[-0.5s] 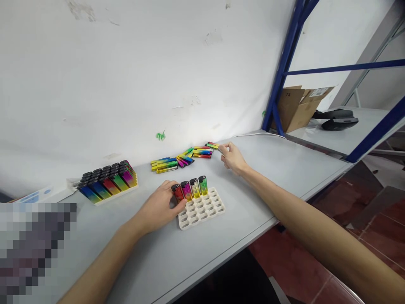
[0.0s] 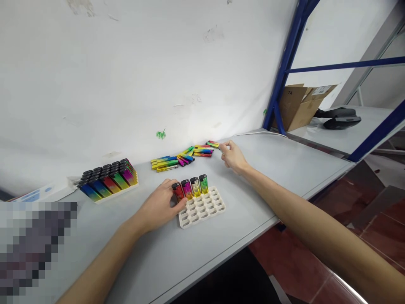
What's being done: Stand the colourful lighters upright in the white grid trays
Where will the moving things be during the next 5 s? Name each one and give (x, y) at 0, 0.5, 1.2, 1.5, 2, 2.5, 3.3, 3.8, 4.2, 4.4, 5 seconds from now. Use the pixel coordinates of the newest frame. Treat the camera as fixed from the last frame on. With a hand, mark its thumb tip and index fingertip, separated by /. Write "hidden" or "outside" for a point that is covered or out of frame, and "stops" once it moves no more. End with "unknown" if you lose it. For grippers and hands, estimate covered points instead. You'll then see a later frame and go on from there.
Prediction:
white and yellow lighter: (224, 149) (220, 157) (213, 172) (214, 175) (212, 180) stops
red and yellow lighter: (214, 143) (214, 143) (214, 143) (214, 143) (214, 143) (214, 143) (214, 143) (218, 146) (221, 149) stops

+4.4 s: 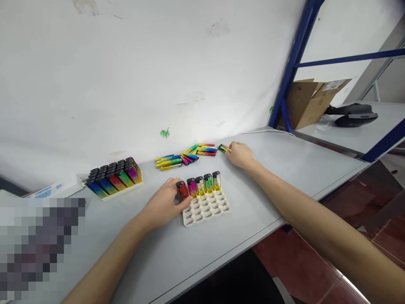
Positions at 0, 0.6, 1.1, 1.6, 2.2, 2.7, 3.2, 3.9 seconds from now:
right hand: (229, 150)/(230, 149) (225, 153)/(229, 150) (225, 155)/(229, 150) (225, 151)/(229, 151) (227, 148)/(227, 142) (218, 144)/(218, 147) (216, 146)/(218, 144) (217, 141)/(222, 145)

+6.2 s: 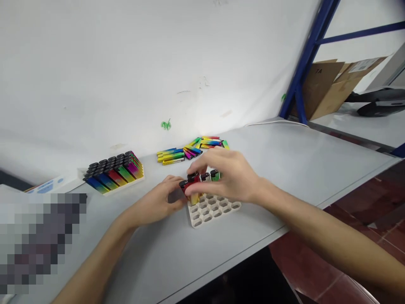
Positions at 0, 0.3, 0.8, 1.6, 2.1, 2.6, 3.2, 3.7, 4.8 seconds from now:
red and yellow lighter: (194, 187) (188, 194) stops
green and yellow lighter: (226, 144) (226, 144) (226, 144) (232, 139) (230, 144) (231, 143) (232, 144) (240, 152) (233, 134)
left hand: (189, 198)/(190, 195) (185, 203)/(189, 197) (197, 199)/(192, 190) (198, 199)/(194, 196) (198, 199)/(194, 195) (198, 199)/(195, 194) (199, 199)/(195, 197) (196, 198)/(193, 199) (192, 199)/(195, 195)
right hand: (188, 191)/(195, 175) (181, 202)/(190, 190) (225, 134)/(219, 138) (231, 142)/(228, 133) (226, 132)/(229, 139) (227, 131)/(233, 139) (226, 132)/(233, 140) (242, 153)/(240, 147) (238, 131)/(236, 136)

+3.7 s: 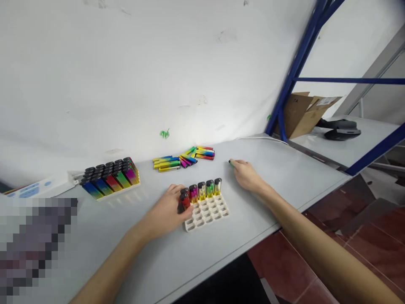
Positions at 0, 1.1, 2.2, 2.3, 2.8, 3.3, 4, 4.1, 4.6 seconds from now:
green and yellow lighter: (232, 163) (228, 151) (228, 151) (228, 151) (228, 151) (228, 151) (228, 151) (228, 151) (230, 162)
right hand: (233, 164)/(232, 158) (232, 149)/(231, 155) (238, 146)/(237, 159) (238, 146)/(235, 160) (236, 148)/(236, 163) (239, 153)/(244, 162) (241, 147)/(240, 154) (240, 148)/(240, 155) (230, 165)/(232, 165)

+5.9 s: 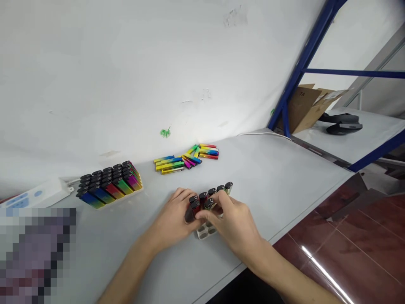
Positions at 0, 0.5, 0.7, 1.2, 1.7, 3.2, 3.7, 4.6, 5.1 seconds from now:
white grid tray: (209, 225) (208, 226) (209, 225) (215, 220) (212, 221) (216, 218) stops
right hand: (199, 213)/(210, 208) (199, 210)/(213, 208) (200, 210)/(213, 209) (251, 175)/(237, 209) (244, 182)/(235, 211) (219, 155)/(218, 154) (215, 152)/(217, 150) unknown

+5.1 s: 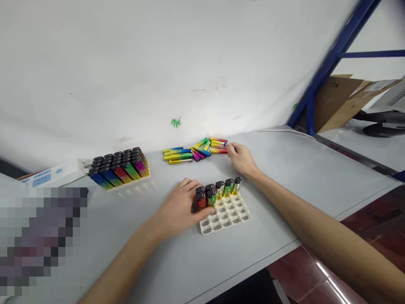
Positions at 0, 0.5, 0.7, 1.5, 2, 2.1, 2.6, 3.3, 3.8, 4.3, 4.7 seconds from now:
blue and yellow lighter: (228, 146) (227, 146) (228, 144) (233, 141) (236, 146) (236, 147) (234, 148) (235, 146) (223, 190) (222, 193) (221, 195)
right hand: (226, 143)/(223, 153) (225, 143)/(224, 153) (227, 143)/(224, 151) (229, 141)/(228, 141) (236, 138)/(237, 150) (235, 138)/(236, 151) (234, 137)/(235, 152) (233, 134)/(231, 144) (224, 191)/(223, 183) (223, 199)/(222, 193) (243, 159)/(223, 163)

